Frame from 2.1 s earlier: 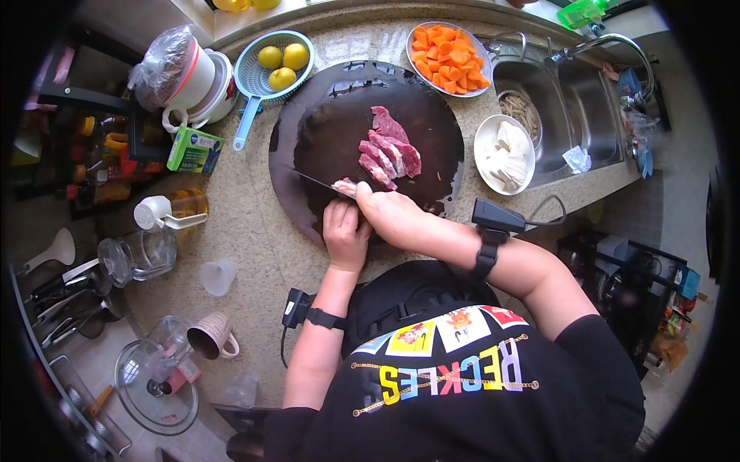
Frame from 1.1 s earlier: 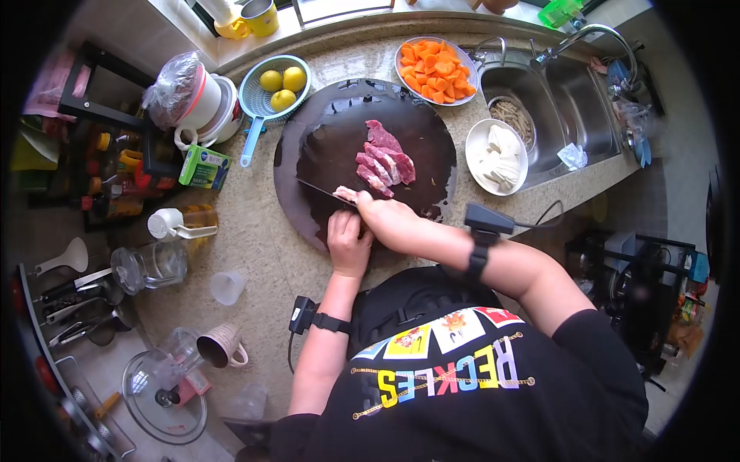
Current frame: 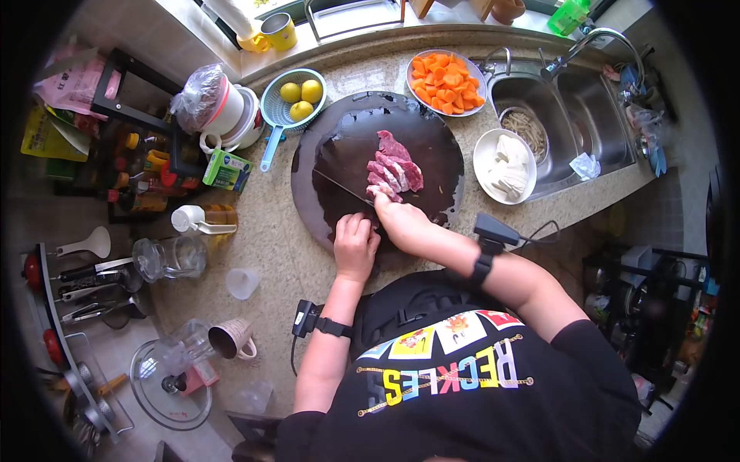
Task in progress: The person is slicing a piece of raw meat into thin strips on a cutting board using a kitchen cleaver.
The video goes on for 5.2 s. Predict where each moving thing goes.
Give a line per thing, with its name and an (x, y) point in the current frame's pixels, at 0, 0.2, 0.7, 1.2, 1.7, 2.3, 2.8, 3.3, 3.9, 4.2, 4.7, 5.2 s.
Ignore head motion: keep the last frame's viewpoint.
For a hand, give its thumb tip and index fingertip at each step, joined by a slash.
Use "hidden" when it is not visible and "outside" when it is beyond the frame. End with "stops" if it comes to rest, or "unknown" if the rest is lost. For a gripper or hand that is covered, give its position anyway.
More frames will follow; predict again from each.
kitchen cleaver: (349, 191) (349, 187) (392, 204) (391, 205) (392, 205) (390, 207) (377, 214) (339, 193) (322, 183) (352, 196) (372, 204) (371, 216)
fatty raw meat strip: (361, 216) (359, 221) (348, 211) (350, 203) (347, 201) (351, 202) (350, 198) (351, 198) (340, 190) (351, 193) (351, 207) (343, 202)
left hand: (372, 229)/(369, 222) (357, 227)/(353, 226) (347, 224)/(346, 223) (346, 201)/(343, 197) (350, 202)/(341, 193) (347, 211)/(346, 204) (349, 207)/(348, 201) (347, 208)/(344, 202) (349, 211)/(345, 203) (348, 207)/(346, 200) (350, 207)/(344, 201) (340, 213)/(336, 206)
right hand: (389, 215)/(383, 193) (392, 212)/(383, 190) (425, 229)/(429, 221) (425, 229)/(429, 221) (424, 229)/(428, 221) (422, 233)/(427, 222) (409, 239)/(410, 229) (376, 217)/(374, 206) (362, 210)/(361, 200) (396, 224)/(392, 210) (403, 232)/(408, 221) (406, 241)/(409, 232)

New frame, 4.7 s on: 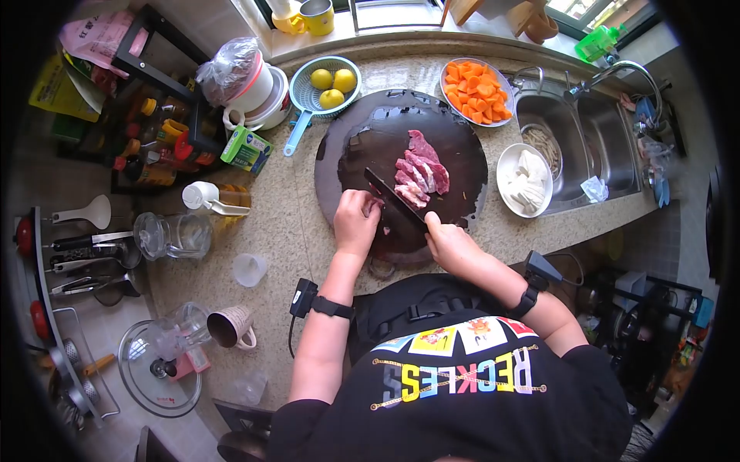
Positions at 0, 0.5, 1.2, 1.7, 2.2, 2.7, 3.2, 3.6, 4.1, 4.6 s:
kitchen cleaver: (399, 202) (398, 214) (372, 202) (374, 208) (384, 206) (433, 199) (457, 192) (443, 196) (421, 213) (410, 218)
fatty raw meat strip: (377, 202) (370, 197) (369, 203) (364, 201) (359, 216) (370, 182) (347, 178) stops
marbled raw meat strip: (409, 196) (409, 196) (409, 196) (409, 196) (409, 196) (409, 196) (417, 197) (411, 204) (386, 209) (383, 208)
left hand: (377, 202)/(372, 196) (367, 208)/(363, 199) (366, 209)/(363, 203) (365, 209)/(362, 203) (360, 220)/(358, 216) (368, 181)/(369, 177) (412, 204)/(414, 190) (410, 198)/(404, 190) (380, 215)/(377, 203) (380, 217)/(378, 207)
right hand: (427, 233)/(433, 223) (430, 243)/(434, 234) (416, 233)/(411, 222) (414, 234)/(411, 224) (425, 236)/(423, 226) (457, 236)/(465, 226) (474, 231)/(482, 220) (468, 231)/(475, 221) (452, 243)/(458, 232) (448, 246)/(450, 236)

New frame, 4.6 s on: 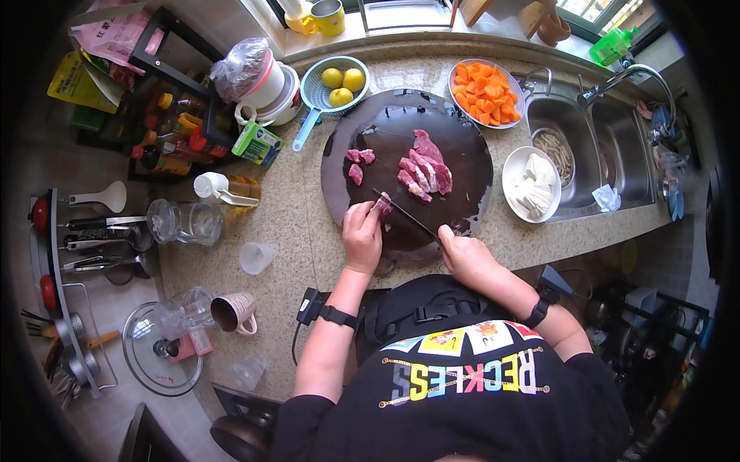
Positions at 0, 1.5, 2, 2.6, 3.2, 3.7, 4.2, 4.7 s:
kitchen cleaver: (409, 216) (376, 205) (396, 188) (399, 229) (349, 196) (351, 200) (386, 212) (383, 224)
marbled raw meat strip: (383, 204) (371, 197) (381, 207) (380, 210) (373, 203) (364, 199) (376, 218) (376, 217)
left hand: (379, 213)/(378, 203) (381, 210)/(380, 203) (379, 215)/(379, 207) (380, 222)/(374, 214) (381, 218)/(375, 207) (378, 218)/(374, 211) (367, 225)/(364, 217) (370, 229)/(372, 219)
right hand: (446, 246)/(448, 236) (414, 227)/(411, 217) (440, 226)/(438, 215) (444, 252)/(442, 246) (390, 217)/(390, 208) (396, 223)/(391, 210) (435, 240)/(430, 229) (431, 248)/(425, 238)

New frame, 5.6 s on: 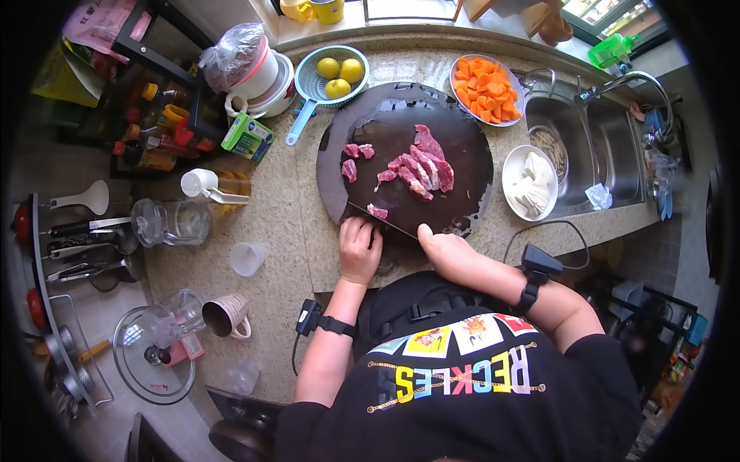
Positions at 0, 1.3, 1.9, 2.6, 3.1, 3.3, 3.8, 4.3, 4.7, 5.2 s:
kitchen cleaver: (385, 223) (443, 188) (448, 186) (444, 195) (413, 219) (411, 223) (401, 216) (391, 206) (407, 221) (363, 202)
marbled raw meat strip: (376, 213) (368, 155) hidden hidden hidden hidden hidden hidden hidden hidden
raw meat strip: (414, 184) (414, 184) (414, 184) (385, 206) (388, 203) (389, 205) (390, 206) (372, 196) (383, 210) (376, 208)
left hand: (375, 227)/(373, 219) (373, 159)/(366, 145) (383, 166)/(378, 145) (389, 201)/(380, 195) (387, 220)/(392, 208) (386, 218)/(390, 207) (386, 213)/(386, 205) (386, 213)/(386, 205) (383, 220)/(383, 212) (381, 219)/(379, 212)
right hand: (434, 249)/(430, 237) (464, 226)/(472, 217) (466, 225)/(475, 215) (463, 232)/(472, 222) (452, 249)/(452, 239) (458, 251)/(455, 242) (445, 244)/(444, 234) (437, 233)/(437, 224) (455, 251)/(452, 241) (407, 227)/(404, 216)

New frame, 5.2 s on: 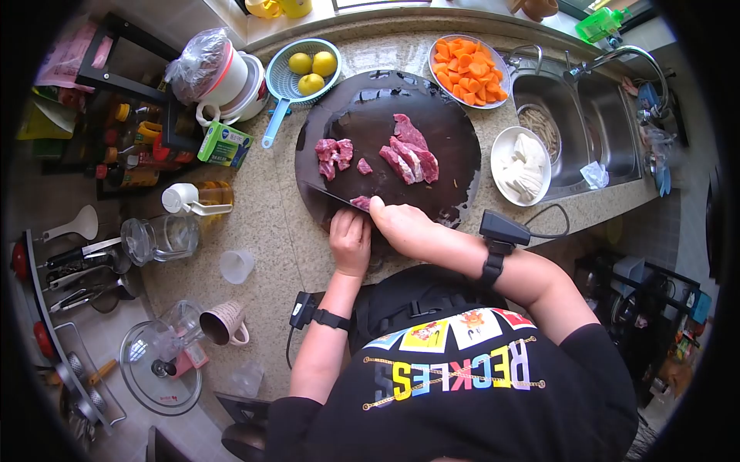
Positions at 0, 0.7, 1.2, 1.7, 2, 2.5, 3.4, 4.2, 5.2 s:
kitchen cleaver: (343, 201) (358, 210) (376, 215) (364, 224) (358, 221) (363, 223) (357, 216) (411, 163) (432, 169)
raw meat strip: (360, 204) (365, 205) (360, 216) (359, 214) (361, 214) (362, 212) (363, 209) (360, 167) hidden
raw meat strip: (397, 164) (397, 164) (397, 164) (397, 164) (397, 164) (397, 164) (397, 164) (397, 164) (391, 192)
left hand: (365, 217)/(362, 210) (364, 216)/(361, 207) (357, 231)/(357, 224) (360, 226)/(358, 220) (360, 227)/(357, 220) (363, 232)/(358, 226) (367, 230)/(360, 223) (371, 176)/(372, 169) (394, 188)/(384, 190)
right hand: (391, 224)/(388, 212) (409, 234)/(405, 222) (429, 244)/(425, 232) (413, 244)/(409, 234) (406, 241)/(404, 232) (412, 242)/(408, 232) (407, 238)/(404, 227) (433, 205)/(442, 193) (450, 209)/(459, 197)

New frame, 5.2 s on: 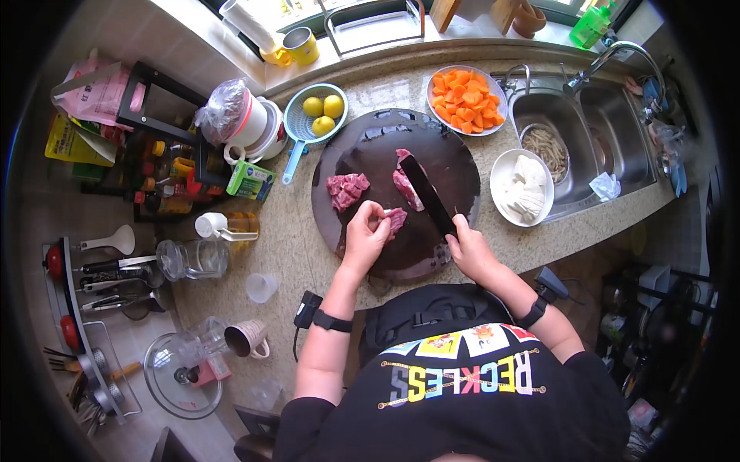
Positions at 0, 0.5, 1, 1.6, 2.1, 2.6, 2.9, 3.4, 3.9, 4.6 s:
kitchen cleaver: (429, 198) (408, 234) (402, 248) (380, 233) (389, 232) (398, 250) (366, 235) (352, 227) (383, 223) (363, 243)
raw meat strip: (393, 221) (382, 230) (383, 229) (380, 227) (385, 230) (376, 234) (375, 233) (372, 231) (374, 237) (370, 239)
left hand: (393, 217)/(384, 219) (384, 240)/(385, 229) (381, 240)/(381, 231) (382, 239)/(379, 231) (380, 237)/(378, 229) (376, 244)/(374, 238) (376, 244)/(372, 237) (377, 243)/(372, 235) (372, 244)/(370, 237) (371, 252)/(368, 247)
right hand: (448, 234)/(456, 222) (440, 262)/(443, 249) (446, 277)/(441, 265) (424, 257)/(422, 249) (434, 256)/(430, 247) (444, 273)/(440, 265) (410, 257)/(407, 247) (394, 249)/(392, 238) (425, 253)/(422, 243) (407, 262)/(404, 252)

